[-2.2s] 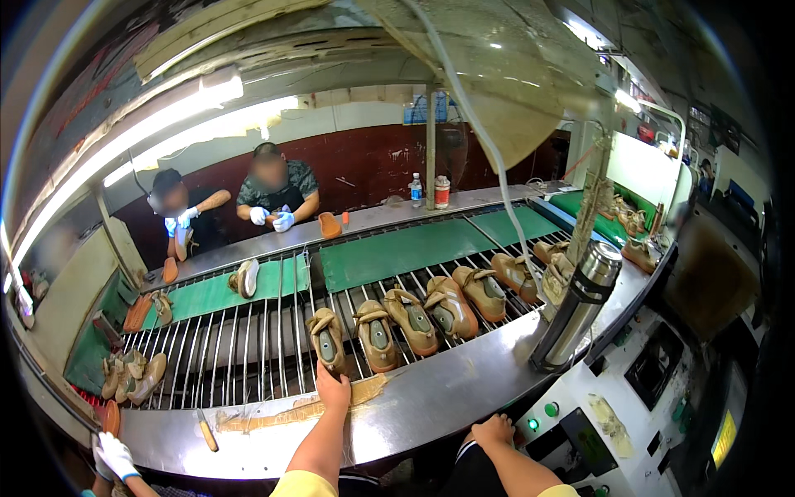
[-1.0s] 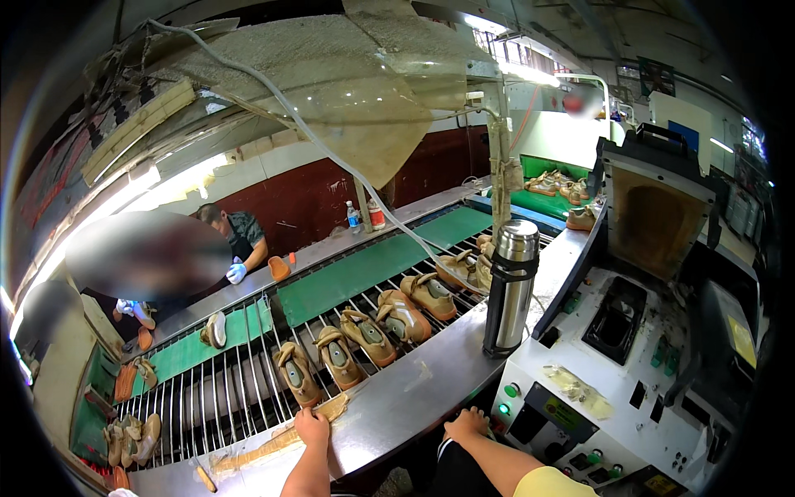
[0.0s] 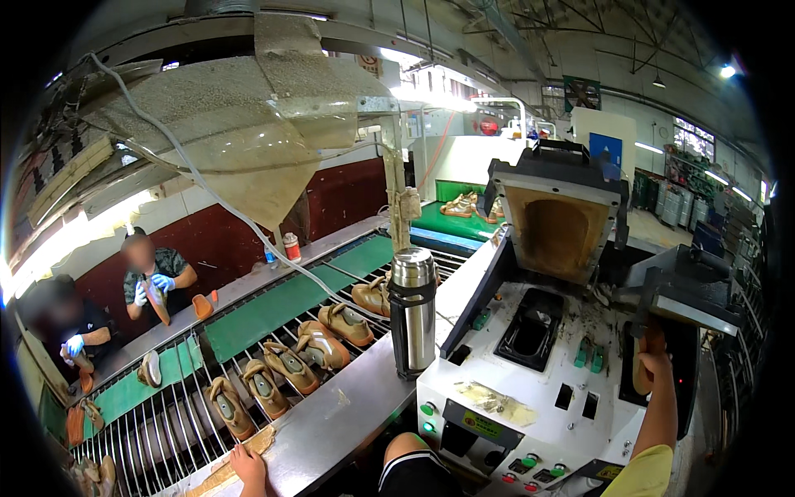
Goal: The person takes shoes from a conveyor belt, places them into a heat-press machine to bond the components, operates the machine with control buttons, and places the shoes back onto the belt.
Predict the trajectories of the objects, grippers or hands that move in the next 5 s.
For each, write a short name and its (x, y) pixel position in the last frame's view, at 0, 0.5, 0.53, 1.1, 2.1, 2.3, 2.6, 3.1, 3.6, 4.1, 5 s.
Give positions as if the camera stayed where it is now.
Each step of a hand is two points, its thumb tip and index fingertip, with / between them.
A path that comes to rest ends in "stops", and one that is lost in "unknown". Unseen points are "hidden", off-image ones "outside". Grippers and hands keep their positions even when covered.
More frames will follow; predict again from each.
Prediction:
tan sneaker with gum sole: (647, 358) (656, 345) (657, 344) (643, 383) (191, 421) (202, 424) (208, 420) stops
left hand: (250, 452)/(240, 446) (255, 456)/(243, 448) (254, 456)/(243, 449) (348, 471)/(350, 465) (192, 428)/(182, 425) (213, 431)/(194, 426) (220, 429)/(200, 425) (226, 443)/(205, 433) (229, 482)/(215, 477) (219, 482)/(211, 479) (133, 482)/outside
right hand: (641, 358)/(665, 344) (652, 355)/(681, 343) (653, 354)/(681, 345) (633, 402)/(627, 389) (448, 387)/(446, 369) (451, 387)/(447, 371) (449, 390)/(447, 372) (439, 393)/(440, 375) (435, 397)/(432, 380) (358, 455)/(352, 448) (265, 494)/(264, 491)

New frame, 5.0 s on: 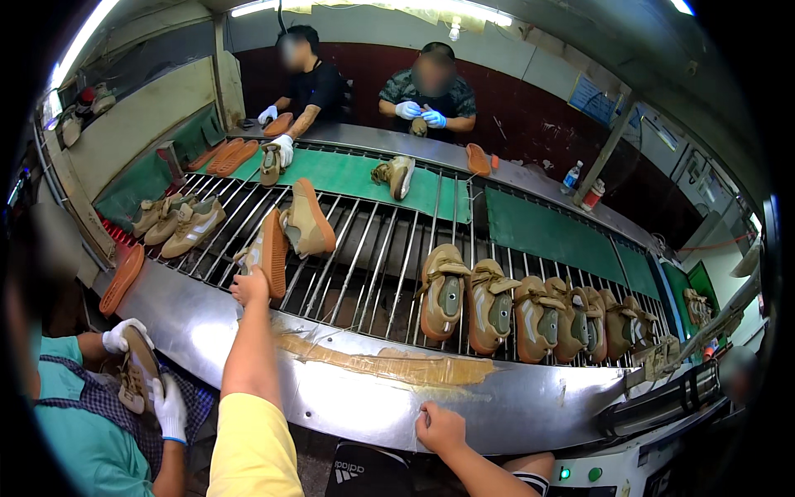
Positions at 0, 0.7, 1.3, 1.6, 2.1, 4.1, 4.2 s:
tan sneaker with gum sole: (266, 252) (294, 252) (301, 269) (357, 382) outside hidden hidden
left hand: (254, 266)/(236, 279) (284, 262)/(279, 263) (275, 276)/(282, 272) (307, 399)/(318, 379) outside (526, 488)/(525, 485) (531, 491)/(529, 488)
right hand: (424, 416)/(425, 411) (422, 416)/(425, 415) (415, 416)/(418, 413) (404, 409)/(407, 406) outside unknown

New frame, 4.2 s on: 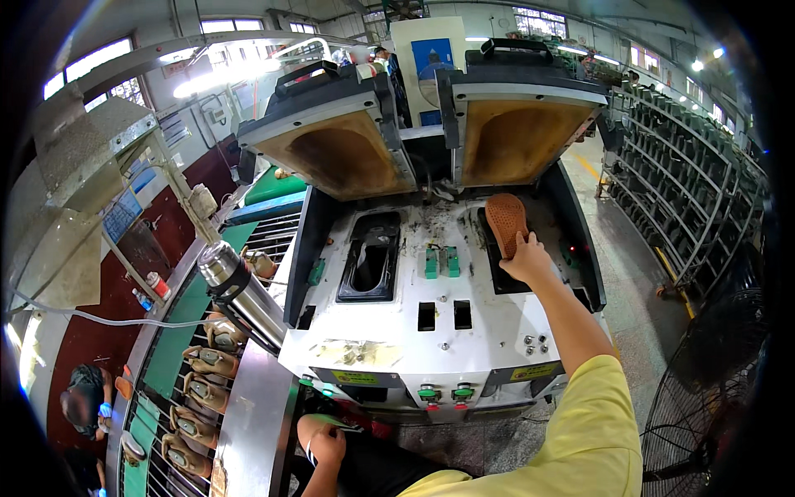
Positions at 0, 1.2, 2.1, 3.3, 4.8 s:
tan sneaker with gum sole: outside outside outside (160, 478) (361, 226)
left hand: (338, 429)/(336, 430) (280, 473)/(286, 465) outside (164, 483)/(167, 486) (266, 438)/(253, 433)
right hand: (503, 263)/(522, 231) (359, 458)/(366, 455) (243, 459)/(249, 457) (242, 468)/(246, 466) (372, 220)/(395, 190)

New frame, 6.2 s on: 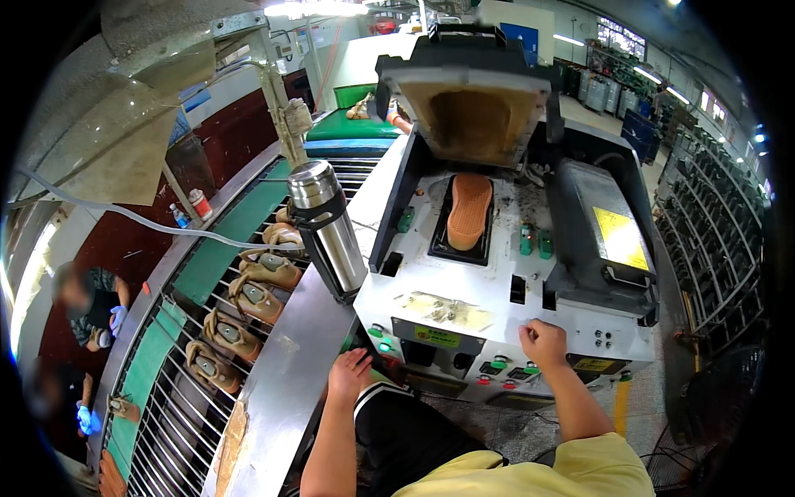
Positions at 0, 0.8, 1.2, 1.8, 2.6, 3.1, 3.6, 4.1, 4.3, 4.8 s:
tan sneaker with gum sole: hidden hidden (605, 244) (605, 244) (605, 244) (596, 233) (643, 270) (468, 308) (296, 408) (194, 400)
left hand: (346, 353)/(358, 350) (293, 397)/(297, 396) (294, 396)/(298, 396) (289, 399)/(291, 399) (288, 401)/(291, 401) (285, 402)/(289, 401) (293, 400)/(296, 398) (375, 406)/(385, 374) (281, 429)/(291, 410) (186, 395)/(183, 394)
right hand: (522, 329)/(529, 333) (530, 326)/(536, 319) (533, 327)/(537, 320) (529, 333)/(533, 324) (555, 336)/(544, 321) (584, 244)/(608, 222) (614, 292)/(621, 286) (493, 377)/(472, 333) (410, 427)/(382, 398) (370, 453)/(367, 449)

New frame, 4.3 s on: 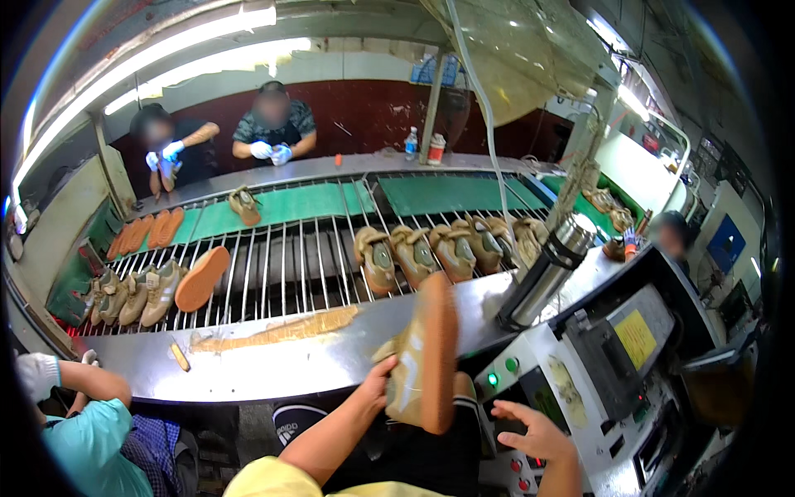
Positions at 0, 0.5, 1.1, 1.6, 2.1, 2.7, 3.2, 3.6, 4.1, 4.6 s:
tan sneaker with gum sole: (422, 354) (325, 264) (356, 267) stops
tan sneaker with gum sole: (201, 278) (201, 278) (201, 278) (209, 277) (211, 275) (268, 337) (413, 441) (636, 452) (676, 431) (666, 436)
left hand: (394, 356)/(411, 351) (321, 257)/(317, 254) (291, 294)/(278, 282) (204, 307)/(208, 280) (212, 310)/(210, 277) (247, 383)/(239, 343) (361, 453)/(386, 415) (398, 348)/(395, 349) (376, 341)/(373, 342) (376, 344)/(373, 345)
right hand: (500, 439)/(499, 405) (421, 432)/(422, 427) (349, 352)/(349, 332) (338, 354)/(339, 334) (333, 352)/(334, 332) (313, 360)/(302, 320) (422, 480)/(435, 411) (622, 482)/(666, 464) (681, 422)/(698, 421) (664, 430)/(676, 431)

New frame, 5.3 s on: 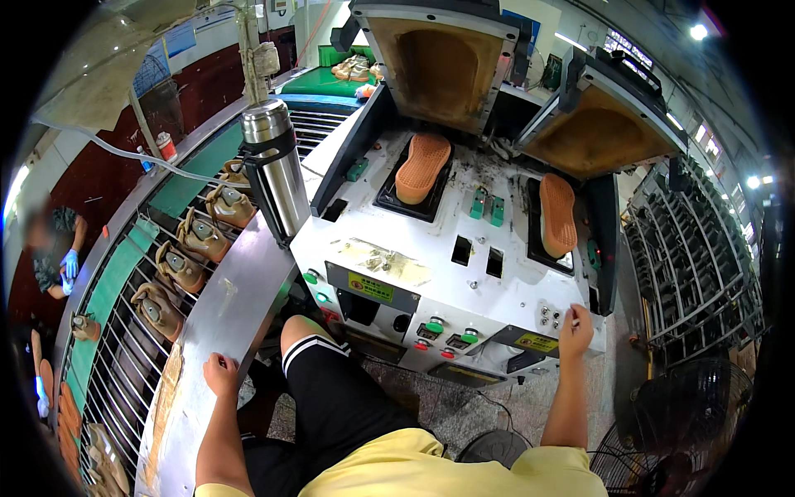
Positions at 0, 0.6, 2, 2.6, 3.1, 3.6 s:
tan sneaker with gum sole: (421, 168) (421, 168) (433, 164) (458, 189) (198, 349) (186, 389)
left hand: (226, 357)/(224, 362) (468, 347)/(468, 347) (184, 422)/(189, 425) (207, 418)/(213, 418) (179, 413)/(180, 386) (211, 416)/(179, 417)
right hand: (569, 312)/(573, 307) (582, 359)/(570, 366) (425, 163)/(457, 149) (450, 211)/(451, 195) (224, 371)/(221, 359) (303, 369)/(304, 366)

